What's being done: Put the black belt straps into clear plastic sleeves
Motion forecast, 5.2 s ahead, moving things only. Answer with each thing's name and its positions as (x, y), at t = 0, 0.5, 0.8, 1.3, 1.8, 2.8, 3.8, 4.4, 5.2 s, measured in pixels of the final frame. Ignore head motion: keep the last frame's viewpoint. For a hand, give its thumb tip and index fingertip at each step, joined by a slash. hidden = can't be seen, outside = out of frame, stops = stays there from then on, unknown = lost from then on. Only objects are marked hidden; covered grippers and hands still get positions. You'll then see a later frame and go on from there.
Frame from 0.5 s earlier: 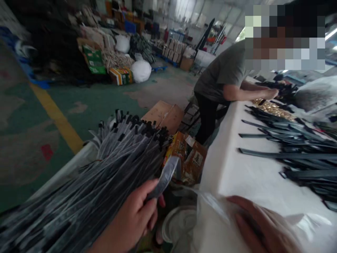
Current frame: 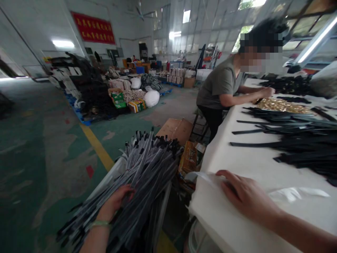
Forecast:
clear plastic sleeve: (263, 193) (296, 200) outside outside outside outside outside outside outside
right hand: (224, 185)/(217, 177) (243, 187)/(234, 181) outside/(318, 197) outside unknown

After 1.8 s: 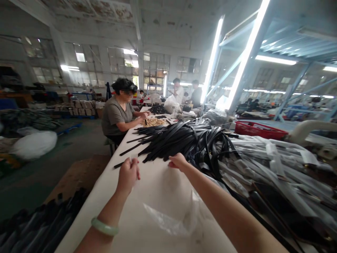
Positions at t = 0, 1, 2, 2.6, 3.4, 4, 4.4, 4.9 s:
clear plastic sleeve: (171, 223) (170, 230) (174, 249) outside outside outside outside outside
black belt strap: hidden (196, 151) (184, 158) (181, 171) (155, 168) (134, 154) (184, 194) (173, 214)
left hand: (141, 159)/(140, 163) (164, 182)/(159, 183) (171, 181)/(172, 187) (173, 184)/(176, 190) (156, 168)/(159, 173) (136, 155)/(138, 159) (186, 195)/(185, 201) (185, 199)/(183, 207)

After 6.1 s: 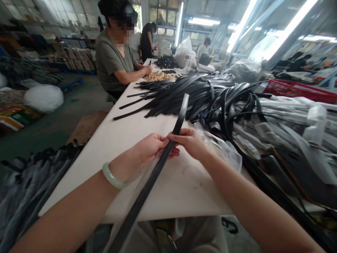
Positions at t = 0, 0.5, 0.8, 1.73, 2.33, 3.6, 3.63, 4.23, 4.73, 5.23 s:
clear plastic sleeve: (134, 211) (143, 209) (140, 203) (112, 199) outside hidden hidden hidden hidden hidden
black belt strap: (147, 188) (155, 180) (147, 192) (114, 193) outside hidden hidden hidden hidden hidden
clear plastic sleeve: hidden hidden hidden hidden hidden (207, 155) (207, 157) (179, 170) (135, 191) (157, 183)
black belt strap: hidden hidden hidden hidden hidden hidden hidden (204, 111) (204, 113) (193, 123)
left hand: (174, 142)/(177, 148) (173, 142)/(175, 147) (175, 145)/(174, 152) (153, 158)/(156, 164) (113, 193)/(107, 209) (206, 166)/(212, 159) (207, 163)/(211, 161) unknown
right hand: (172, 133)/(171, 137) (170, 133)/(167, 134) (179, 124)/(177, 128) (185, 124)/(188, 127) (174, 140)/(170, 138) (211, 106)/(202, 109) (211, 106)/(202, 109) (189, 127)/(184, 122) (191, 130)/(187, 124) (167, 135)/(164, 131)

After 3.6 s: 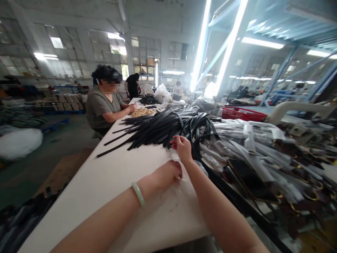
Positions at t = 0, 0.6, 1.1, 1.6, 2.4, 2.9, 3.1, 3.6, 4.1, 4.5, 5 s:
clear plastic sleeve: (180, 179) (152, 194) (111, 216) (136, 213) (139, 218) (145, 208) (146, 209) (142, 210) (143, 211) (142, 210) (149, 220)
black belt strap: hidden (178, 139) (176, 141) (165, 151) (166, 154) (167, 149) (165, 147) (168, 138) (168, 137) (167, 138) (165, 142)
right hand: (177, 136)/(173, 138) (168, 154)/(164, 150) (169, 156)/(166, 152) (144, 164)/(144, 161) (159, 161)/(163, 169) (151, 159)/(157, 167) (154, 152)/(158, 158) (152, 150)/(156, 155) (152, 151)/(156, 156) (151, 152)/(155, 157) (153, 149)/(151, 157)

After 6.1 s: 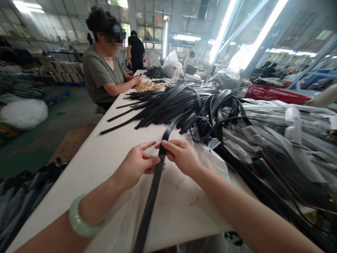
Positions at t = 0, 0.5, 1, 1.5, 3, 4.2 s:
clear plastic sleeve: (140, 239) (136, 238) (128, 229) (128, 226) outside hidden
black belt strap: (164, 141) (159, 166) (144, 199) (139, 203) outside hidden
left hand: (164, 159)/(155, 142) (164, 160)/(155, 142) (163, 166)/(158, 144) (163, 158)/(153, 140) outside/(129, 251) (91, 156)/(88, 143)
right hand: (163, 141)/(159, 151) (158, 147)/(156, 153) (163, 141)/(160, 146) (161, 143)/(157, 145) (154, 167)/(158, 171) (210, 111)/(198, 118)

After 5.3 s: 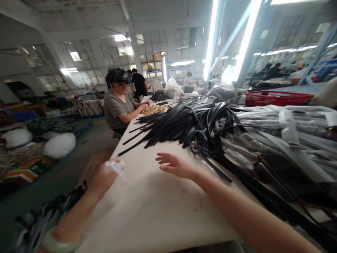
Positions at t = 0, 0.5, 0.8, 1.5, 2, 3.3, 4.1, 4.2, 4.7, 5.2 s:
clear plastic sleeve: hidden (178, 186) (162, 183) (170, 186) (148, 199) (139, 211) (139, 215) (139, 215) (138, 215) hidden
black belt strap: hidden hidden hidden hidden (189, 134) (180, 138) (180, 139) (181, 139) (180, 139) (184, 137)
right hand: (161, 165)/(156, 154) (166, 153)/(159, 160) (164, 158)/(164, 157) (160, 182)/(161, 179) (179, 149)/(182, 143) (164, 156)/(164, 156) (167, 161)/(163, 162) (167, 161)/(163, 162) (165, 161)/(162, 161) (165, 160)/(161, 159)

